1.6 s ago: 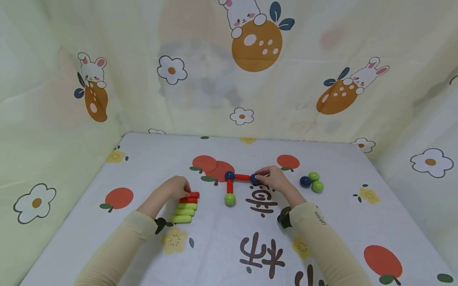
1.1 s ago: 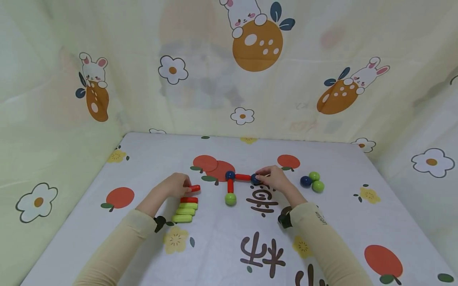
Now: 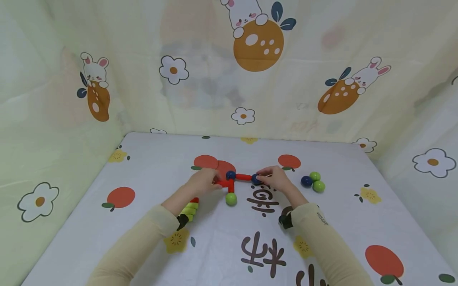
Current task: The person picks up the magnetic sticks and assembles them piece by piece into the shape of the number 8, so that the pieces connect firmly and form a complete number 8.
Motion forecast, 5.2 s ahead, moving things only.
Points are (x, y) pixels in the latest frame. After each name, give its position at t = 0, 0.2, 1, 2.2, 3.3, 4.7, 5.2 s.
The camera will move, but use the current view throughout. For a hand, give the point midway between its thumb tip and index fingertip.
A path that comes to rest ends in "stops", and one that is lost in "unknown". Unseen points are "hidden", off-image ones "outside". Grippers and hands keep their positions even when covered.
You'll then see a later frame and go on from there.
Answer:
red magnetic stick: (223, 184) (231, 188) (246, 198) stops
left hand: (229, 184) (236, 187) (252, 196) (247, 197) stops
right hand: (264, 174) (264, 174) (264, 174) (264, 172) (263, 173) (302, 171) (315, 175)

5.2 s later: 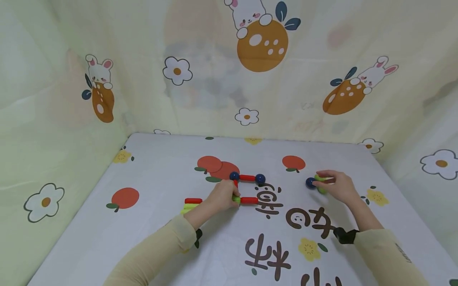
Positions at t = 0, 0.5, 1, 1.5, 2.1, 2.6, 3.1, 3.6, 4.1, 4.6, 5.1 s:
green magnetic ball: (323, 189) (323, 188) (324, 188) (324, 190) (313, 198) (295, 201) (281, 203) (268, 203) (263, 202) stops
right hand: (320, 176) (328, 179) (327, 183) (327, 186) (316, 194) (299, 197) (286, 197) (274, 197) (270, 197) stops

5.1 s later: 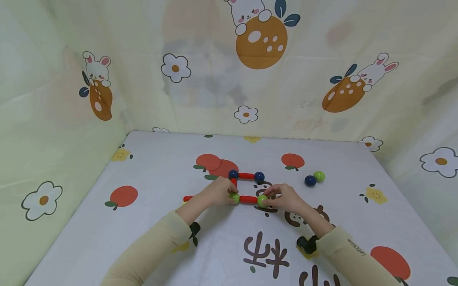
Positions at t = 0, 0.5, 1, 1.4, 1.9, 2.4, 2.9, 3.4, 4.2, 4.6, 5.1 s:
red magnetic stick: (188, 199) hidden hidden hidden (193, 199) (193, 199) (198, 193) (209, 186) (238, 181) (247, 183) (255, 185)
left hand: (245, 196) (238, 191) (219, 192) (210, 195) (202, 196) (202, 196) (206, 191) (217, 184) (245, 181) (254, 183) (262, 186)

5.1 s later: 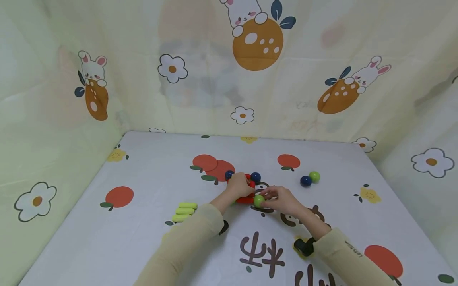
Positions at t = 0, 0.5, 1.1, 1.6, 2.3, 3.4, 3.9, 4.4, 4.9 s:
red magnetic stick: (245, 200) (245, 200) (245, 200) (245, 200) (245, 200) (242, 187) stops
green magnetic ball: (259, 201) (259, 201) (259, 201) (258, 201) (259, 201) (255, 189) stops
magnetic stick and ball assembly: (243, 188) (243, 188) (243, 188) (243, 188) (244, 188) (242, 177) stops
left hand: (259, 186) (262, 187) (263, 188) (252, 191) (239, 195) (237, 183) (239, 184) (236, 183) (214, 187)
right hand: (267, 198) (267, 198) (267, 197) (267, 198) (267, 197) (263, 185) stops

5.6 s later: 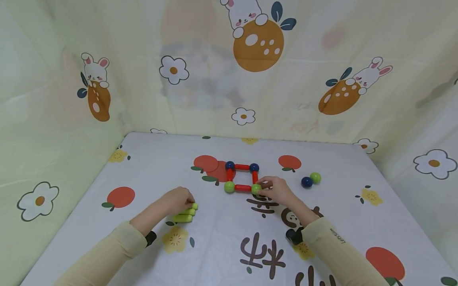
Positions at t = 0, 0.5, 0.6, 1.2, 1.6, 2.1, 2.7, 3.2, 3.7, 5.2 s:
lime green magnetic stick: (191, 207) (193, 204) (195, 203) (213, 198) (224, 202) (229, 200) stops
left hand: (202, 204) (204, 202) (206, 200) (223, 193) (232, 198) (236, 196) (237, 195) (236, 184) stops

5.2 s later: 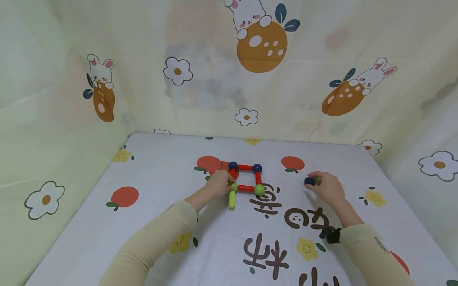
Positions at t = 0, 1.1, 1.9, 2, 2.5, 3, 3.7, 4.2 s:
dark blue magnetic ball: (310, 183) (291, 191) (255, 208) (251, 210) (236, 212) (232, 213) stops
right hand: (312, 179) (296, 189) (262, 205) (258, 206) (243, 209) (238, 209) (238, 208) (251, 195)

